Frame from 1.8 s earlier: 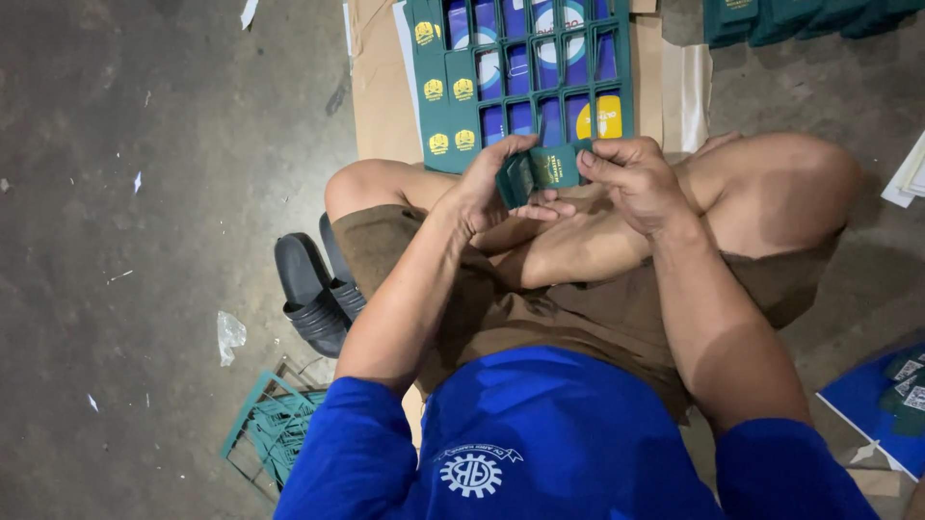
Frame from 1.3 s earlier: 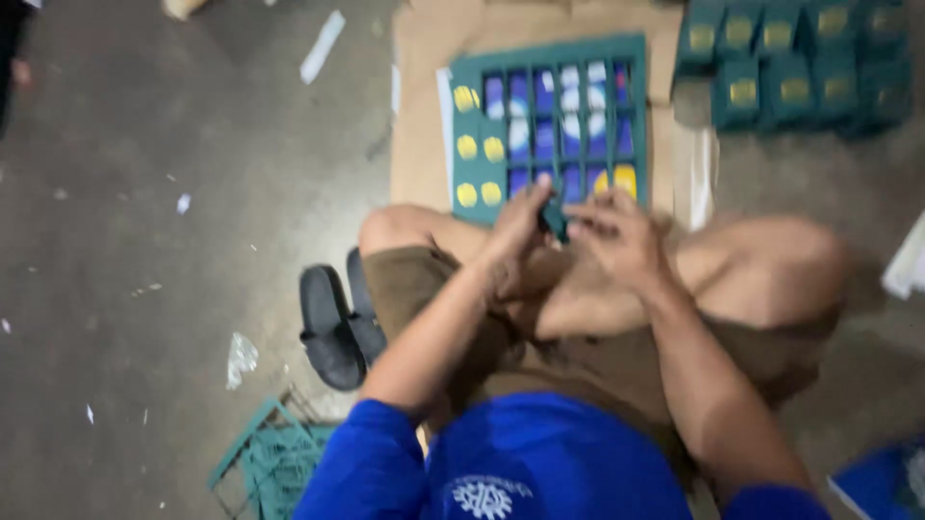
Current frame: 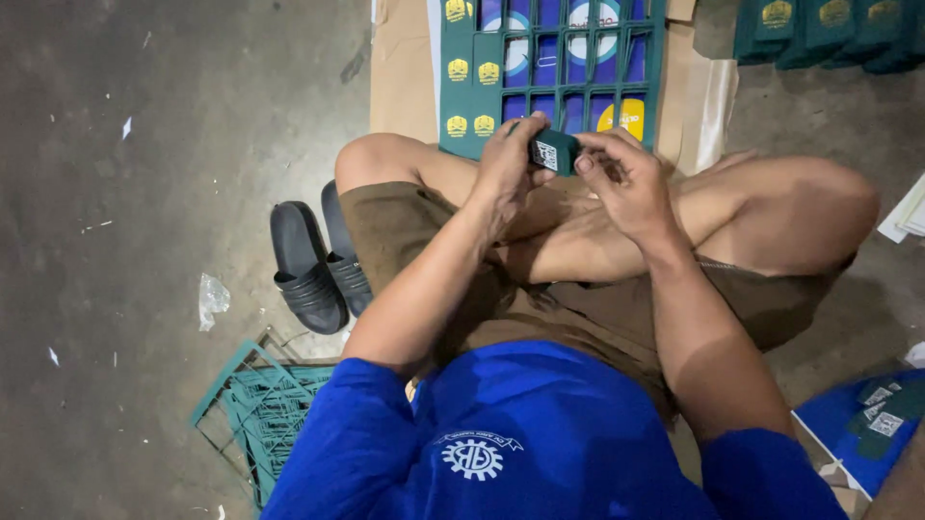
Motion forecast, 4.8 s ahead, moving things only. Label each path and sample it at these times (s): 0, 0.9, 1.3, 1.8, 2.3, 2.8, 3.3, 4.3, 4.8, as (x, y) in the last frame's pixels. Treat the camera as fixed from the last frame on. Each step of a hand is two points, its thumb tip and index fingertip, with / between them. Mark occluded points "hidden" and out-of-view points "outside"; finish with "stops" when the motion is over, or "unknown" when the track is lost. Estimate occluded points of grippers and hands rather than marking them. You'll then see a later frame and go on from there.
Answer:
stack of green tags: (554, 152) (564, 158) (560, 164) (560, 173) (556, 177) (555, 178) (556, 157) (557, 167) (572, 166)
left hand: (537, 113)/(546, 124) (536, 120)/(540, 151) (536, 127)/(537, 145) (540, 134)/(563, 147) (544, 138)/(559, 153) (545, 138)/(559, 155) (537, 129)/(539, 145) (543, 139)/(542, 160) (558, 120)/(567, 144)
right hand: (575, 167)/(579, 140) (594, 160)/(590, 162) (601, 160)/(596, 167) (611, 165)/(608, 170) (611, 168)/(596, 165) (614, 168)/(593, 172) (590, 165)/(583, 149) (608, 159)/(596, 157) (616, 165)/(599, 153)

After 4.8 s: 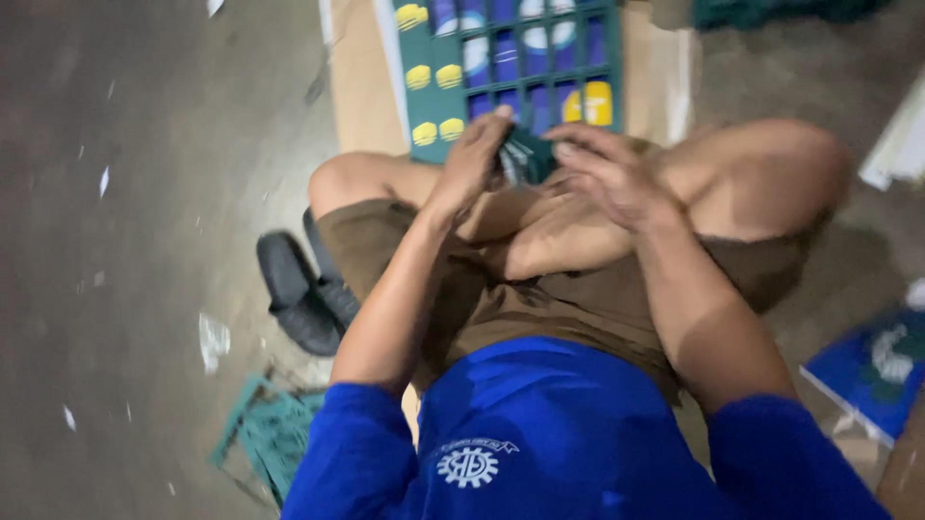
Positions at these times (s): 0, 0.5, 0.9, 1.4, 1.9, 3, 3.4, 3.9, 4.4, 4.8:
stack of green tags: (526, 155) (538, 140) (543, 160) (585, 141) (877, 25) (885, 32) stops
green die-cut sheet stack: (510, 58) (510, 58) (510, 58) (510, 58) (510, 58) (510, 58) (510, 58) (503, 57) stops
left hand: (502, 113)/(516, 134) (578, 147)/(571, 98) (590, 205)/(610, 119) (650, 233)/(637, 99) (559, 194)/(553, 130) (419, 123)/(404, 102) (384, 66)/(370, 59) (381, 55)/(373, 45) (377, 55)/(359, 34) (373, 51)/(369, 46)
right hand: (565, 150)/(548, 139) (560, 181)/(565, 169) (566, 184)/(569, 164) (611, 186)/(625, 158) (858, 58)/(899, 46) (883, 12)/outside (485, 65)/(478, 43) (411, 49)/(406, 23) (402, 55)/(394, 47) (405, 42)/(400, 14)

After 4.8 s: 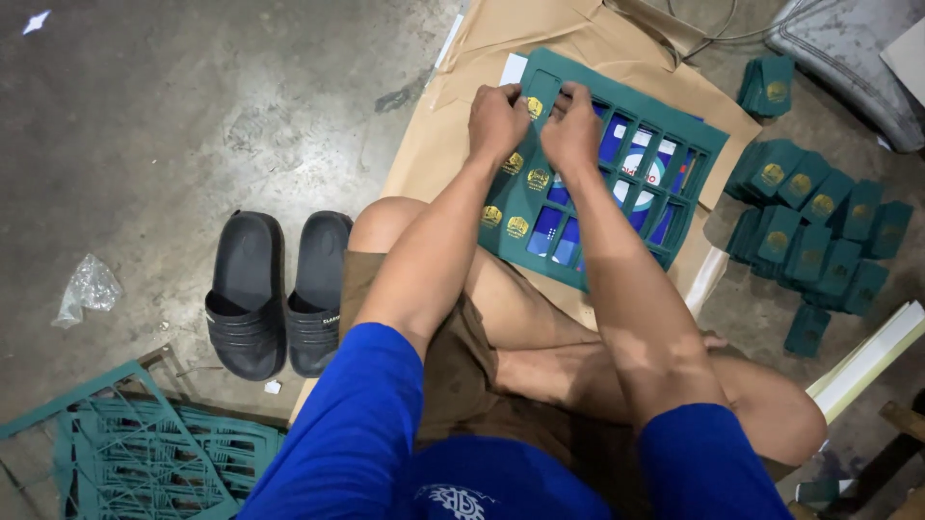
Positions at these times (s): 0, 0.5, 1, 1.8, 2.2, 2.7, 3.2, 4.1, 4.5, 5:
left hand: (522, 95)/(517, 85) (514, 92)/(512, 88) (531, 134)/(542, 107) (529, 137)/(543, 106) (530, 144)/(542, 108) (542, 142)/(544, 105) (527, 137)/(547, 109) (531, 124)/(515, 100) (540, 119)/(512, 92) (517, 119)/(496, 99)
right hand: (553, 111)/(565, 85) (555, 123)/(566, 89) (538, 184)/(543, 177) (547, 158)/(546, 157) (544, 145)/(539, 146) (552, 142)/(551, 152) (559, 148)/(547, 156) (561, 149)/(548, 158) (556, 155)/(542, 166) (559, 154)/(545, 167)

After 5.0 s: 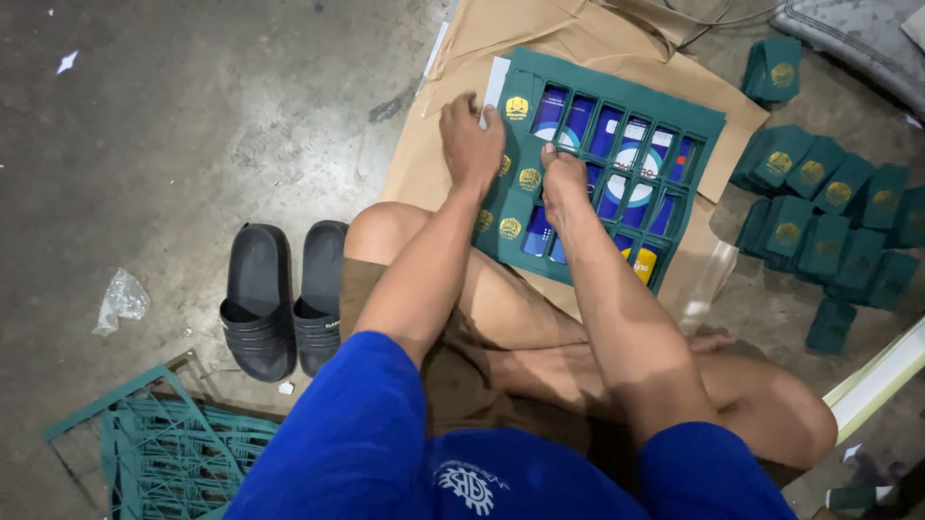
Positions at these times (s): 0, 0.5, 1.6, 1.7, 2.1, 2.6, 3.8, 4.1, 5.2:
green die-cut sheet stack: (597, 173) (599, 178) (598, 166) (594, 165) (592, 164) (589, 156) (588, 157) (592, 161) (600, 160)
left hand: (498, 110)/(477, 92) (510, 115)/(488, 128) (508, 103)/(490, 121) (507, 103)/(490, 122) (505, 103)/(485, 117) (505, 97)/(490, 115) (498, 99)/(489, 117) (498, 99)/(487, 115) (504, 101)/(488, 105)
right hand: (546, 143)/(533, 157) (546, 145)/(533, 157) (547, 143)/(536, 153) (545, 144)/(535, 152) (529, 128)/(521, 134) (538, 134)/(521, 141) (535, 139)/(519, 141) (531, 132)/(516, 144) (547, 126)/(528, 131)

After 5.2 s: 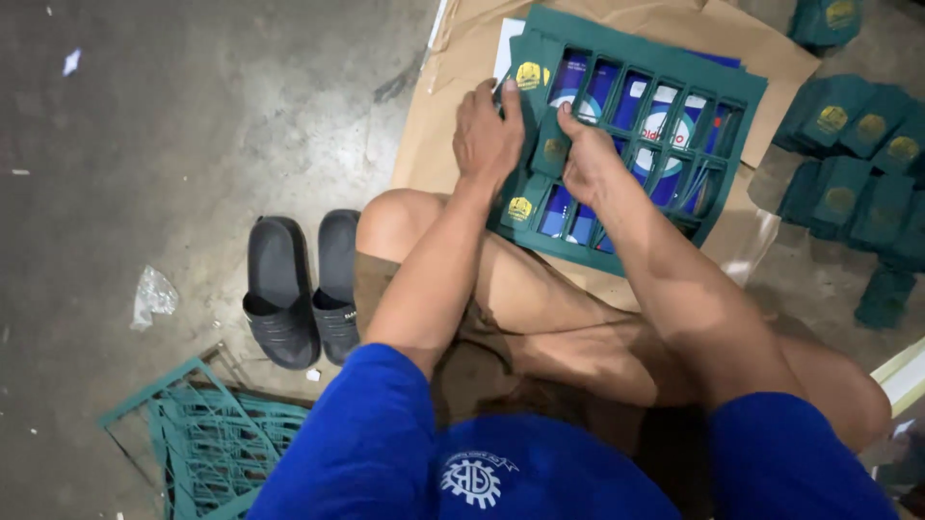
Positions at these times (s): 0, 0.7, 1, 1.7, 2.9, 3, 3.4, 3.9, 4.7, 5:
stack of green tags: (552, 146) (562, 145) (565, 145) (541, 176) (566, 212) (579, 223) (626, 212) (631, 251) (664, 274) (668, 282)
green die-cut sheet stack: (626, 139) (639, 151) (636, 156) (635, 164) stops
left hand: (512, 82)/(497, 86) (577, 162)/(539, 149) (577, 164)/(541, 148) (569, 150)/(545, 147) (569, 235)/(561, 208) (574, 245)/(566, 202) (634, 215)/(598, 181) (662, 233)/(621, 179) (651, 228)/(657, 204) (645, 280)/(660, 210)
right hand: (564, 104)/(544, 110) (586, 107)/(567, 129) (587, 146)/(581, 150) (581, 168)/(594, 127) (611, 198)/(603, 150) (592, 240)/(589, 194) (631, 248)/(670, 191) (621, 280)/(712, 258) (649, 286)/(749, 267) (666, 274)/(766, 231)

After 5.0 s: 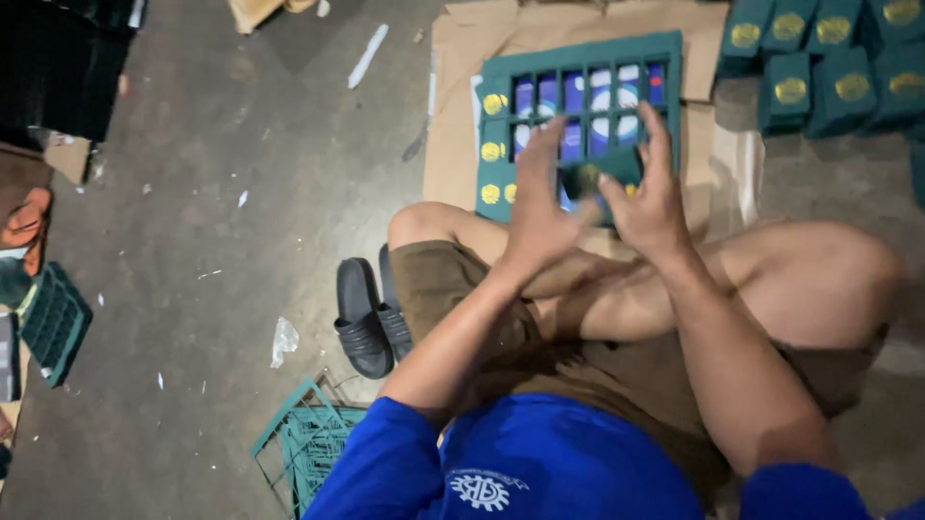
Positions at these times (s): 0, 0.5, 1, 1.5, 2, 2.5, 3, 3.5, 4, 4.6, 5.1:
stack of green tags: (600, 178) (581, 183) (578, 183) (585, 195) (581, 209) (578, 210) (582, 199) (578, 203) (563, 203) (565, 210) (562, 215)
left hand: (575, 179)/(547, 121) (591, 178)/(588, 151) (551, 148)/(564, 160) (556, 165)/(565, 201) (560, 176)/(590, 188) (563, 180)/(592, 185) (561, 160)/(577, 182) (570, 206)/(563, 178) (537, 168)/(544, 182) (541, 173)/(541, 201) (542, 179)/(559, 199)
right hand: (610, 178)/(652, 106) (605, 190)/(630, 128) (591, 184)/(597, 188) (618, 180)/(607, 190) (632, 194)/(618, 198) (640, 193)/(620, 194) (629, 189)/(615, 198) (601, 208)/(582, 198) (562, 218)/(569, 180) (589, 213)/(580, 207) (607, 210)/(596, 199)

